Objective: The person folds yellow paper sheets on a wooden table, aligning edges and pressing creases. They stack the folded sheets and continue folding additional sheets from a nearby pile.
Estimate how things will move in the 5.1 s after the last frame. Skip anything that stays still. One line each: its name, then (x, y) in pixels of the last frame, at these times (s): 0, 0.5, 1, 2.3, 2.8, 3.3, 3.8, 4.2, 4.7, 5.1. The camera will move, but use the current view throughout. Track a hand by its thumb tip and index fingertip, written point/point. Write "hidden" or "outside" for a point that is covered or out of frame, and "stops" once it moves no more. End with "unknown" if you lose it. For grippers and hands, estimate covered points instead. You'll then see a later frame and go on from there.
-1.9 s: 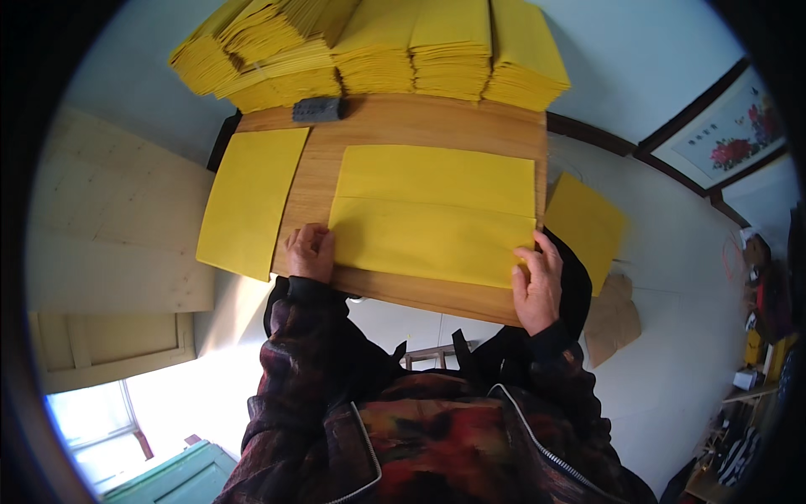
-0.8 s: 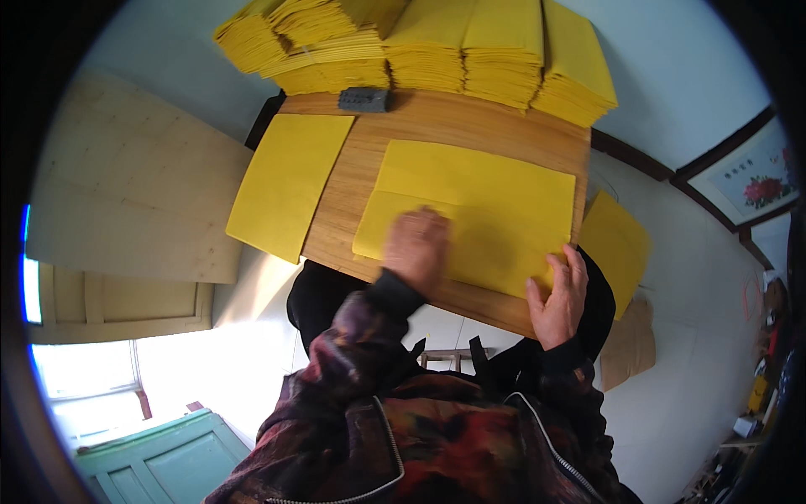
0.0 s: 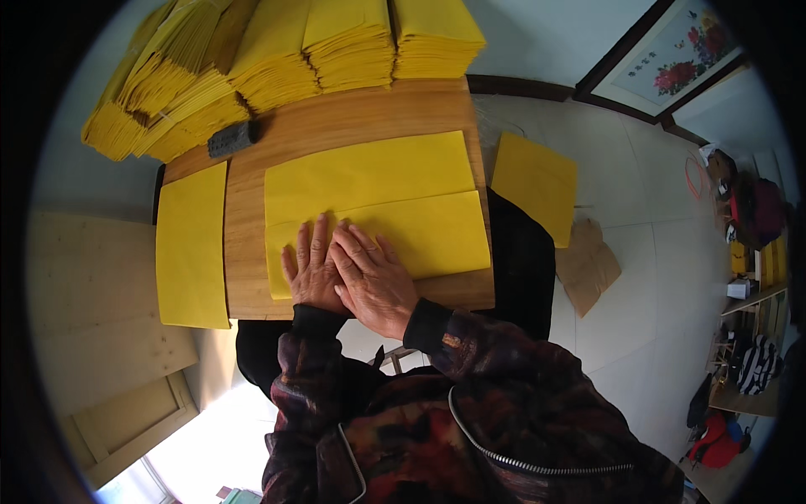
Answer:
yellow paper sheet: (375, 210) (372, 212) (373, 208) (373, 236) (364, 240) (363, 238) (385, 246) (381, 239) (382, 239) (390, 239)
left hand: (354, 261)/(340, 223) (350, 262)/(331, 224) (311, 253)/(280, 226) (346, 312)/(328, 301) (352, 321)/(327, 286) (378, 335)/(349, 289) (348, 303)/(348, 267) (374, 287)/(369, 252) (376, 288)/(369, 253) (347, 250)/(332, 213)
right hand: (338, 291)/(336, 246) (426, 258)/(448, 201) (428, 239)/(450, 188) (407, 287)/(414, 267) (425, 186)/(410, 171) (467, 295)/(447, 251) (484, 257)/(483, 212) (454, 227)/(456, 185) (444, 245)/(441, 207) (444, 244)/(441, 207)

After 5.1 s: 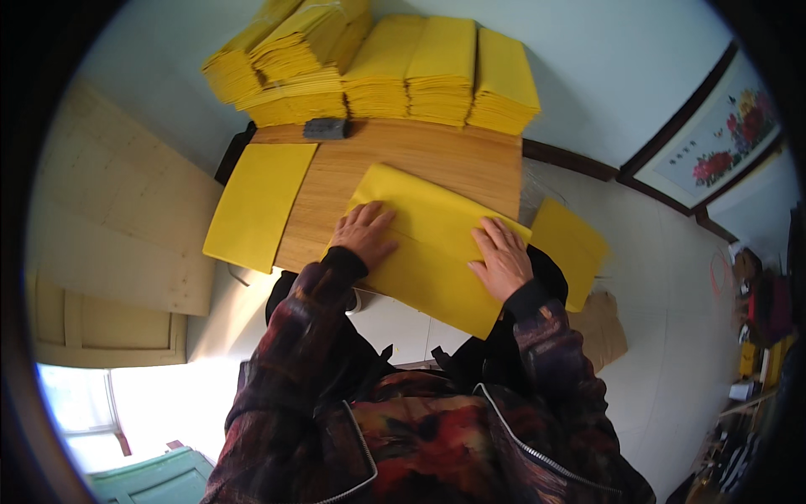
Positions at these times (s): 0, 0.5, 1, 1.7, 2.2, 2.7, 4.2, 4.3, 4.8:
left hand: (393, 246)/(389, 213) (390, 216)/(390, 184) unknown
right hand: (473, 264)/(478, 233) (495, 230)/(507, 198) unknown

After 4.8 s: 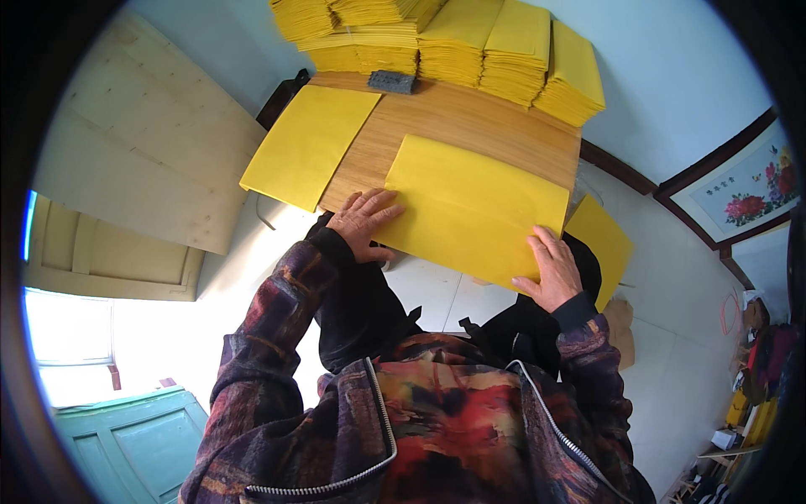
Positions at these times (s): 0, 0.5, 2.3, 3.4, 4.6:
left hand: (388, 253)/(401, 208) (376, 229)/(393, 209) (373, 199)/(365, 201) (389, 203)/(374, 192) (377, 199)/(368, 195)
right hand: (518, 280)/(534, 238) (530, 295)/(532, 249) (546, 250)/(563, 229) (555, 249)/(565, 230) (550, 247)/(555, 236)

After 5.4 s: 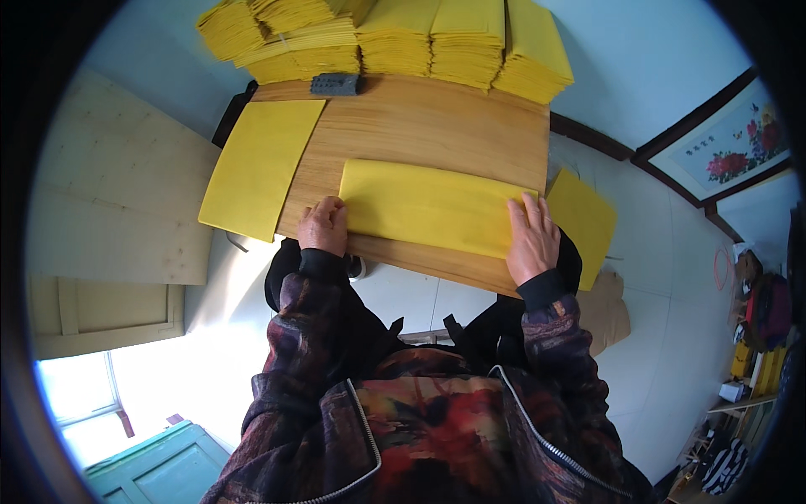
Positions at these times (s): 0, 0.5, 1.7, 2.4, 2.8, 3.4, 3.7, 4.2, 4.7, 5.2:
yellow paper sheet: (437, 207) (438, 206) (437, 210) (440, 208) (441, 210) (442, 210) (444, 215) (457, 236) (461, 241) (463, 239)
left hand: (344, 211)/(343, 208) (444, 222)/(435, 183) (399, 217)/(380, 180) (391, 195)/(373, 163) (382, 196)/(365, 163) (384, 196)/(365, 167) (374, 215)/(359, 192) (373, 262)/(371, 263) (400, 277)/(409, 272) (404, 262)/(397, 258)
right hand: (521, 235)/(515, 204) (518, 233)/(514, 203) (478, 226)/(513, 190) (490, 227)/(519, 191) (391, 211)/(402, 178) (502, 215)/(529, 186) (483, 279)/(487, 264) (454, 290)/(452, 282) (472, 291)/(469, 276) (489, 275)/(492, 254)

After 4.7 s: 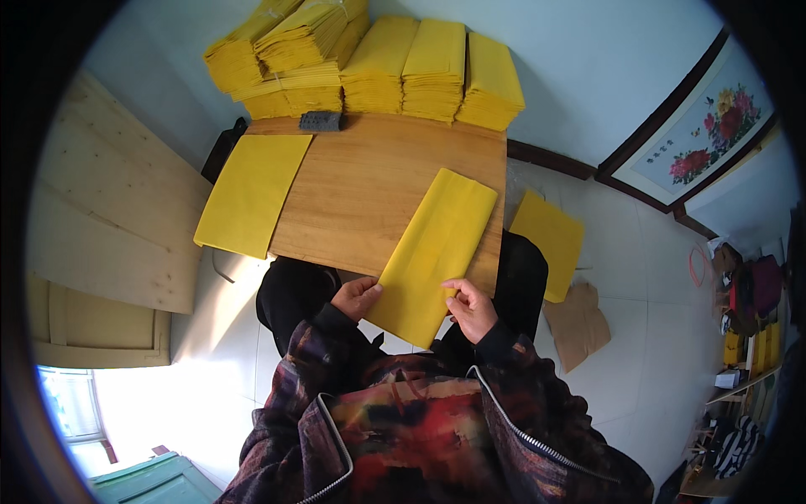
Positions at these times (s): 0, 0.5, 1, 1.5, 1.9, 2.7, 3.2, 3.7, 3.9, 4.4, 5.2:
yellow paper sheet: (433, 256) (435, 253) (436, 252) (437, 252) (437, 251) (437, 249) (437, 249) (437, 248) (435, 250) (428, 239) (417, 215)
left hand: (380, 290)/(388, 287) (384, 277)/(377, 275) (403, 251)/(398, 241) (402, 250)/(397, 241) (401, 250)/(397, 240) (403, 251)/(406, 227) (402, 253)/(403, 230) (405, 252)/(407, 228) (390, 263)/(393, 241) (361, 264)/(357, 256) (409, 222)/(396, 195)
right hand: (446, 300)/(443, 286) (461, 284)/(462, 265) (464, 270)/(468, 259) (461, 267)/(466, 257) (461, 263)/(466, 257) (459, 266)/(464, 252) (447, 265)/(460, 245) (436, 251)/(455, 221) (435, 247)/(454, 218) (436, 233)/(452, 220) (444, 224)/(450, 213)

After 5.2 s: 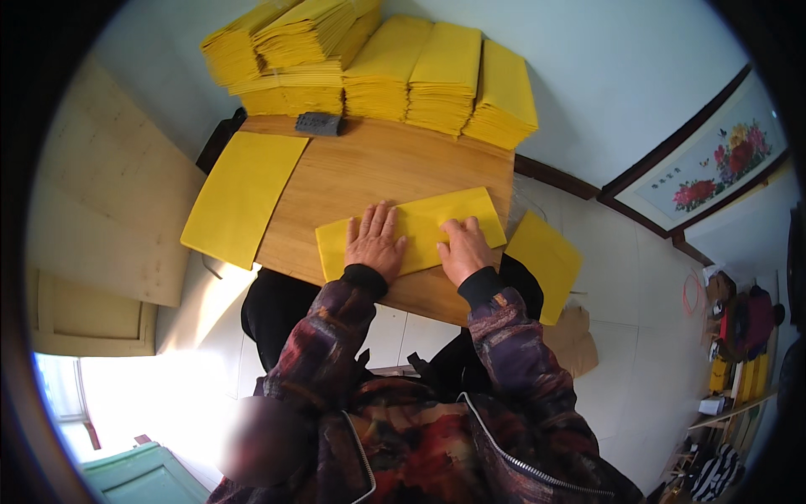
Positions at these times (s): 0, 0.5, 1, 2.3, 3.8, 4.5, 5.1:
yellow paper sheet: (413, 233) (414, 238) (399, 244) (415, 230) (396, 235) (413, 262) (455, 260)
left hand: (404, 240)/(392, 210) (400, 244)/(390, 212) (354, 251)/(337, 218) (353, 245)/(336, 215) (331, 242)/(325, 207) (352, 290)/(348, 283) (416, 311)/(426, 284)
right hand: (440, 245)/(448, 234) (386, 229)/(399, 202) (440, 218)/(459, 187) (356, 261)/(359, 229) (426, 228)/(444, 199) (404, 330)/(399, 320) (449, 326)/(454, 315)

